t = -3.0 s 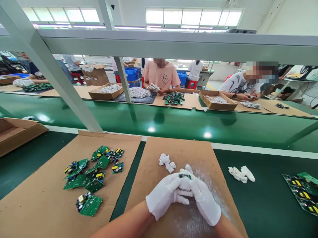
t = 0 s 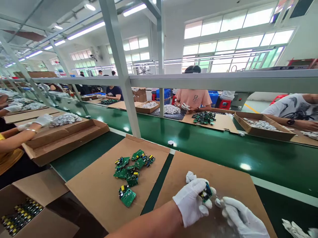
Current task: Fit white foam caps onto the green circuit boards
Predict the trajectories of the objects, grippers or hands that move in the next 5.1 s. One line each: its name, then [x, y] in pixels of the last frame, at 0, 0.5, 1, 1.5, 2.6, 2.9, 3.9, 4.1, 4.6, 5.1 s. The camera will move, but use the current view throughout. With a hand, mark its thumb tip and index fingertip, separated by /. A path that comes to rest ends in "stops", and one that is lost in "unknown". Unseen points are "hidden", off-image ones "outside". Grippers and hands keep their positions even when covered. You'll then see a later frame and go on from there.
green circuit board: [206, 192] [207, 195] [210, 195] [210, 196] [210, 196] [211, 200] [216, 202] [217, 204] [217, 200] [215, 212]
white foam cap: hidden [220, 198] [220, 199] [219, 200] [215, 202] [216, 203] [218, 207] [218, 209] [218, 206] hidden
left hand: [203, 179]/[204, 184] [208, 188]/[209, 188] [215, 200]/[214, 193] [219, 205]/[217, 195] [217, 200]/[219, 196] [224, 208]/[221, 203] [219, 203]/[224, 201] [224, 211]/[227, 205] [220, 201]/[226, 206] [216, 202]/[222, 205]

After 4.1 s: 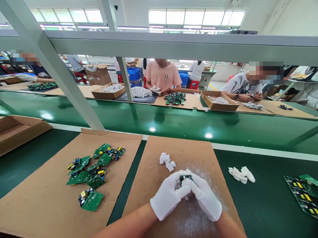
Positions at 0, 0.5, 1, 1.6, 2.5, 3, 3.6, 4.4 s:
left hand: [190, 183]/[193, 176] [187, 176]/[192, 177] [185, 177]/[190, 177] [188, 178]/[187, 182] [187, 178]/[190, 181] [185, 173]/[189, 174] [187, 178]/[190, 181] [188, 176]/[191, 177]
right hand: [187, 179]/[179, 171] [188, 178]/[180, 172] [188, 177]/[183, 167] [185, 179]/[181, 169] [185, 185]/[184, 167] [187, 178]/[183, 165] [190, 175]/[181, 170] [186, 178]/[182, 167]

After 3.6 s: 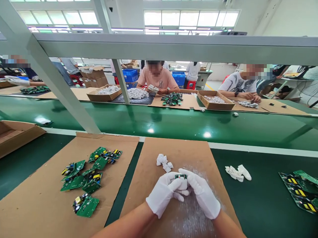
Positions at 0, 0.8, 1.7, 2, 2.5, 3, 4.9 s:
green circuit board: [181, 177] [182, 175] [184, 177] [183, 178] [168, 162] hidden [77, 136]
white foam cap: [182, 183] [182, 179] [184, 181] [183, 182] [165, 158] hidden [75, 133]
left hand: [184, 179]/[187, 182] [185, 177]/[188, 178] [184, 178]/[190, 177] [185, 178]/[188, 178] [166, 152]/[166, 152] unknown
right hand: [187, 176]/[178, 171] [184, 179]/[180, 168] [184, 179]/[180, 169] [185, 178]/[179, 169] [186, 176]/[183, 164] [181, 178]/[177, 171] unknown

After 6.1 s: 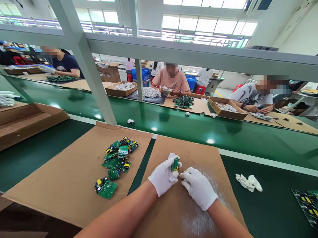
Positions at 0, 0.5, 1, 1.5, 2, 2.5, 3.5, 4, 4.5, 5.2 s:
green circuit board: [175, 165] [176, 169] [180, 168] [183, 170] [185, 171] [184, 173] [186, 173] [187, 175] [190, 180] [190, 179]
white foam cap: hidden hidden hidden [199, 171] [190, 174] [189, 175] [190, 176] [187, 179] [189, 179] [191, 180]
left hand: [174, 158]/[178, 158] [174, 158]/[182, 167] [177, 158]/[185, 167] [181, 165]/[185, 166] [190, 176]/[191, 169] [190, 175]/[191, 168] [192, 175]/[194, 178] [193, 175]/[194, 181] [189, 177]/[195, 176] [193, 179]/[195, 178]
right hand: [186, 179]/[181, 177] [190, 193]/[187, 174] [193, 188]/[193, 169] [202, 173]/[199, 165] [194, 177]/[192, 174] [193, 178]/[189, 173] [190, 181]/[187, 174] [188, 180]/[188, 165] [195, 175]/[189, 166] [190, 178]/[187, 167]

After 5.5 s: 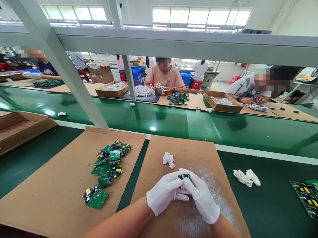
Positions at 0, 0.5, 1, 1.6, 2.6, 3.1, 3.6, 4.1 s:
green circuit board: [184, 177] [181, 178] [184, 176] [183, 174] [201, 175] [199, 177] [187, 176] [176, 165]
white foam cap: [186, 182] [181, 184] [185, 181] [183, 178] [201, 178] [198, 181] [187, 180] [177, 169]
left hand: [187, 182]/[192, 178] [189, 181]/[191, 180] [185, 179]/[189, 182] [184, 175]/[186, 180] [183, 175]/[183, 168] [185, 176]/[188, 173] [184, 175]/[189, 178] [174, 163]/[175, 167]
right hand: [186, 178]/[180, 170] [187, 176]/[179, 171] [182, 182]/[179, 171] [185, 180]/[178, 170] [183, 183]/[182, 170] [184, 176]/[181, 164] [185, 176]/[180, 168] [192, 171]/[188, 161]

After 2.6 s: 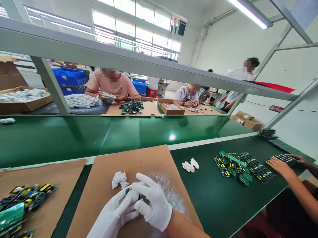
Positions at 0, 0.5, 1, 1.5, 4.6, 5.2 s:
green circuit board: [133, 193] [131, 196] [107, 207] [78, 207] outside outside
green circuit board: hidden hidden hidden hidden [122, 199] [113, 189]
white foam cap: [133, 196] [130, 201] [105, 214] [78, 212] outside outside
left hand: [133, 196]/[136, 186] [134, 195]/[141, 188] [133, 195]/[140, 194] [118, 187]/[122, 190] [128, 205]/[124, 193] [109, 189]/[119, 178]
right hand: [132, 205]/[132, 189] [134, 195]/[132, 183] [136, 195]/[132, 187] [144, 185]/[141, 175] [128, 194]/[124, 190] [133, 188]/[133, 191]

